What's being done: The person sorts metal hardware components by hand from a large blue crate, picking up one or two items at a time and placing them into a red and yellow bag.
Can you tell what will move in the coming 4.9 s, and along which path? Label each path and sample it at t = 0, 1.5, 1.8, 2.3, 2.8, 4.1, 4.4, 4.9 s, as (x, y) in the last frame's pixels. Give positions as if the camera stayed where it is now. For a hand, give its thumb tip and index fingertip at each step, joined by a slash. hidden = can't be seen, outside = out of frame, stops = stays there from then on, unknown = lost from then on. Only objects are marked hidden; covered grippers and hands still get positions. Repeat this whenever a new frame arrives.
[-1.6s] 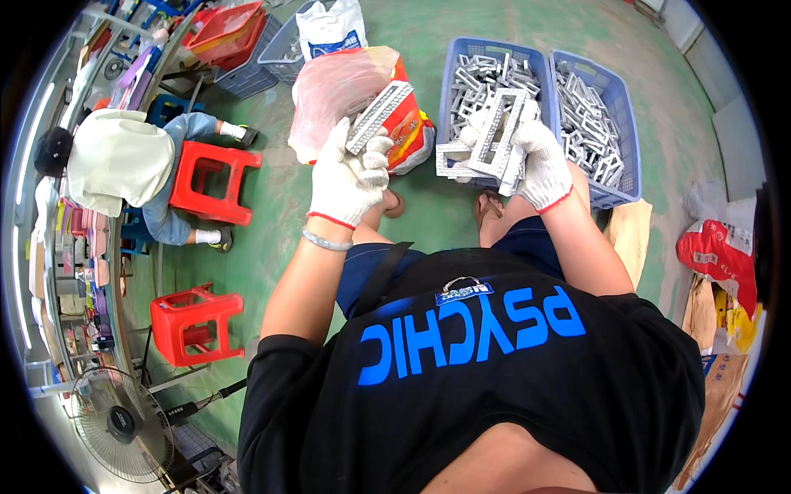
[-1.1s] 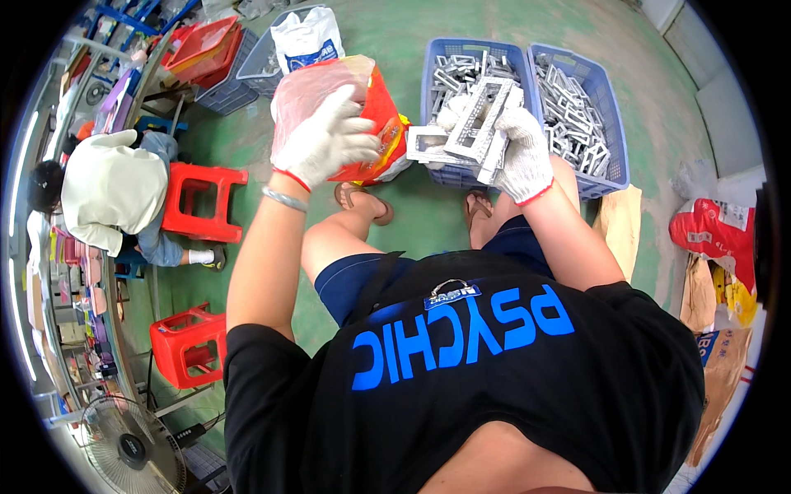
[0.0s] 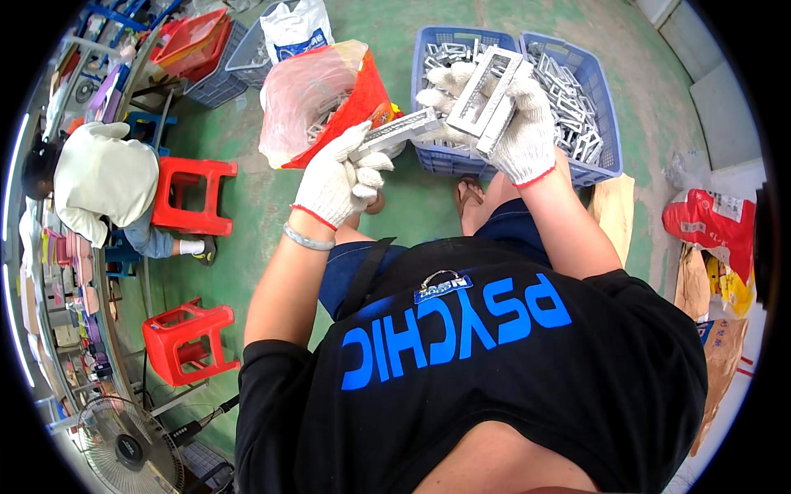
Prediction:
silver rectangular metal frame: (484, 91) (455, 102) (438, 112) (422, 113) (416, 123) hidden hidden hidden
silver rectangular metal frame: (502, 116) (471, 133) (457, 145) (453, 148) (450, 151) (444, 125) (434, 120) (417, 125)
left hand: (356, 126)/(384, 129) (442, 134)/(444, 126) (430, 143)/(397, 100) (397, 142)/(336, 89) (380, 147)/(333, 95) (352, 99)/(374, 123) (430, 153)/(425, 153) (388, 142)/(378, 118)
right hand: (525, 82)/(453, 68) (472, 117)/(422, 90) (454, 125)/(412, 97) (441, 132)/(407, 104) (433, 147)/(402, 112) (452, 72)/(449, 99) (466, 73)/(434, 78) (468, 89)/(423, 75)

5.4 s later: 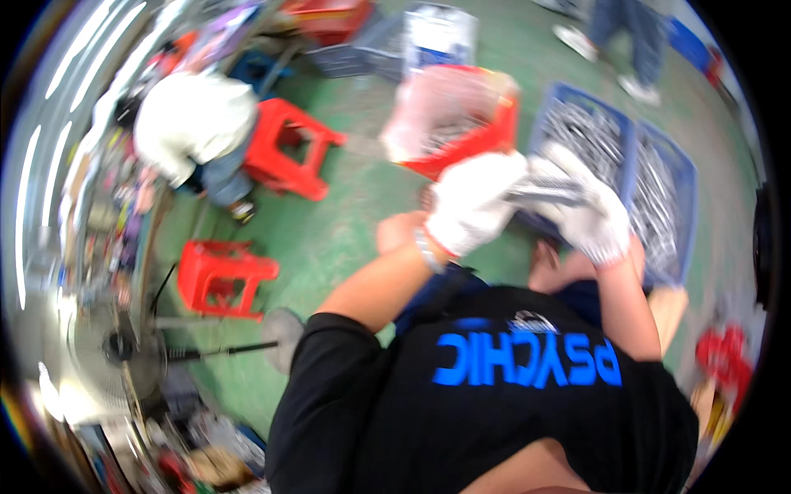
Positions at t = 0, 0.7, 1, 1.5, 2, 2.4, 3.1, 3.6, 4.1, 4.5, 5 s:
left hand: (512, 194)/(520, 170) (469, 127)/(439, 115) (500, 182)/(480, 164) (457, 201)/(455, 204) (493, 216)/(487, 225) (495, 218)/(486, 227) (498, 219)/(487, 228) (499, 218)/(488, 227) (503, 221)/(495, 224) (500, 220)/(487, 229) (507, 220)/(493, 228)
right hand: (600, 185)/(548, 148) (592, 184)/(576, 173) (621, 179)/(615, 174) (607, 202)/(609, 200) (575, 229)/(571, 212) (566, 227)/(559, 210) (566, 236)/(556, 219) (558, 224)/(555, 218) (556, 216)/(558, 215) (553, 223)/(554, 222) (555, 237)/(555, 233)

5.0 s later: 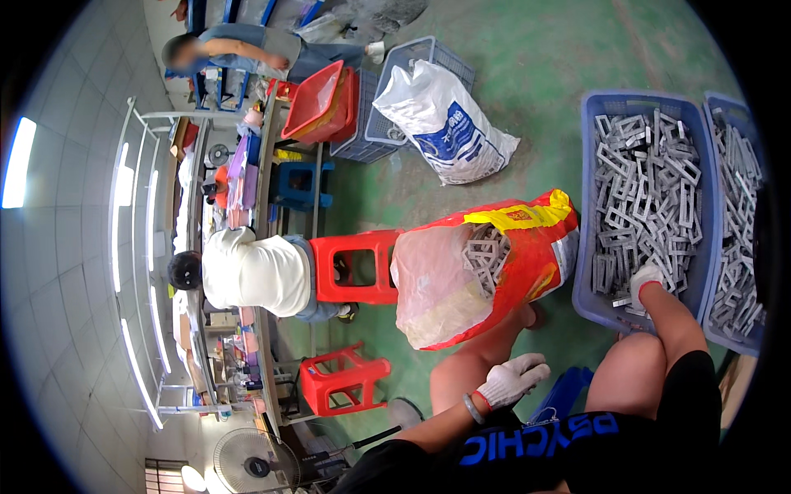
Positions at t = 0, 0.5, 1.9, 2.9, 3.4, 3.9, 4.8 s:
silver rectangular metal frame: hidden hidden hidden hidden (517, 451) (492, 453) (480, 466)
silver rectangular metal frame: hidden hidden hidden hidden (548, 471) outside outside
silver rectangular metal frame: hidden hidden hidden hidden (608, 482) outside outside
left hand: (549, 368)/(543, 364) (553, 365)/(549, 357) (553, 381)/(546, 365) (553, 384)/(556, 356) (468, 443)/(503, 420) (427, 443)/(486, 439) (450, 475)/(482, 450)
right hand: (640, 297)/(642, 286) (650, 290)/(649, 281) (663, 283)/(669, 269) (666, 258)/(666, 236) (551, 477)/(549, 453) outside outside/(519, 473)

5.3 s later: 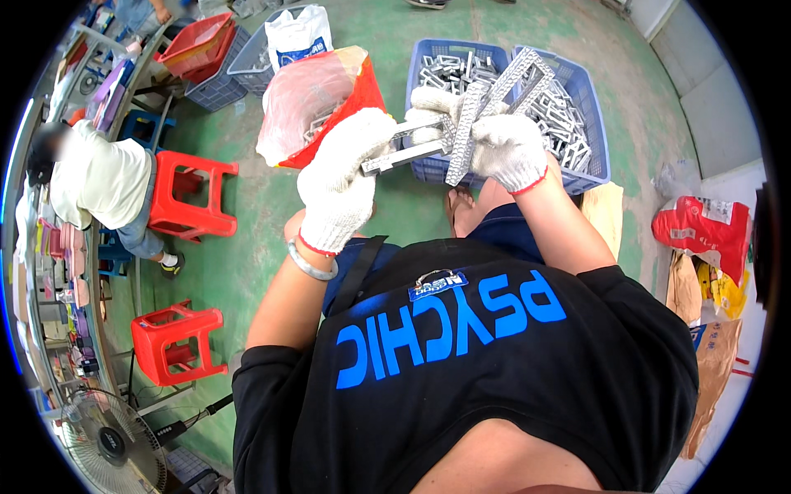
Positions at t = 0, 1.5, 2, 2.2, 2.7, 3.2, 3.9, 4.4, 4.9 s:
silver rectangular metal frame: (465, 133) (430, 113) (410, 121) (385, 114) (356, 115) (358, 118) (328, 110) hidden hidden
silver rectangular metal frame: (514, 91) (484, 98) (470, 113) (478, 112) (485, 108) (486, 109) (482, 111) (436, 117) (415, 133)
left hand: (366, 156)/(385, 131) (441, 141)/(436, 140) (397, 146)/(398, 124) (392, 134)/(386, 121) (357, 120)/(384, 114) (345, 121)/(392, 119) (317, 105)/(346, 107) (362, 79)/(405, 115) (394, 138)/(397, 120)
right hand: (481, 131)/(419, 103) (441, 123)/(425, 103) (423, 131)/(409, 93) (428, 129)/(417, 87) (438, 126)/(416, 95) (446, 127)/(422, 99) (443, 133)/(424, 123) (432, 144)/(432, 122) (441, 151)/(434, 72)

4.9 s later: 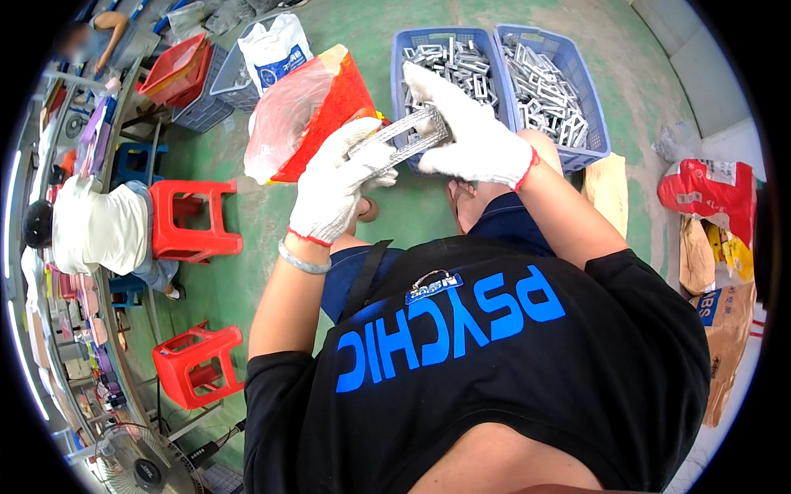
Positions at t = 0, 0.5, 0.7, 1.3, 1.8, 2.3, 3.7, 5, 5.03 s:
silver rectangular metal frame: (399, 140) (380, 138) (376, 141) (281, 122) hidden hidden hidden hidden hidden
left hand: (378, 148)/(379, 127) (337, 135)/(366, 133) (336, 137)/(363, 136) (255, 129)/(267, 123) (407, 154)/(406, 155) (408, 174)/(406, 180) (406, 155)/(411, 165) (336, 112)/(366, 105) (335, 112)/(365, 105)
right hand: (429, 154)/(410, 72) (435, 138)/(415, 69) (429, 137)/(409, 76) (486, 100)/(488, 78) (485, 96)/(486, 83) (474, 69)/(460, 47) (477, 70)/(479, 63) (525, 104)/(500, 71) (527, 103)/(504, 71)

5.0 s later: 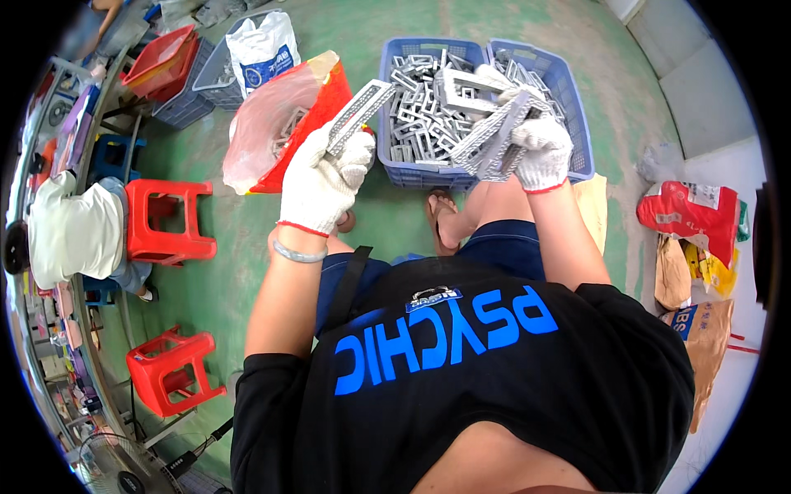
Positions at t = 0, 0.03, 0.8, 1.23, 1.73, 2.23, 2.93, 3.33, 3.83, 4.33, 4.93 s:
silver rectangular metal frame: (358, 117) (359, 118) (378, 106) (370, 117) (352, 123) (347, 129) hidden hidden hidden hidden hidden
silver rectangular metal frame: (475, 93) (481, 92) (468, 108) (464, 115) (455, 122) (455, 124) (444, 129) (419, 149) (398, 146) (391, 143) (390, 144)
bunch of silver metal frames: (496, 137) (501, 135) (492, 147) (487, 152) (481, 156) (479, 158) (471, 162) (451, 180) stops
left hand: (323, 127)/(356, 121) (323, 127)/(355, 121) (365, 143)/(368, 127) (361, 164)/(353, 135) (343, 167)/(339, 144) (327, 167)/(332, 145) (295, 103)/(311, 107) (386, 125)/(413, 149) (352, 123)/(380, 134) (340, 127)/(368, 139) (346, 131)/(380, 147)
right hand: (522, 134)/(499, 97) (525, 132)/(503, 96) (510, 138)/(480, 96) (503, 142)/(472, 99) (495, 140)/(465, 99) (495, 153)/(478, 123) (487, 158)/(467, 123) (469, 188)/(428, 124) (469, 189)/(430, 111) (478, 191)/(430, 120) (476, 193)/(426, 125)

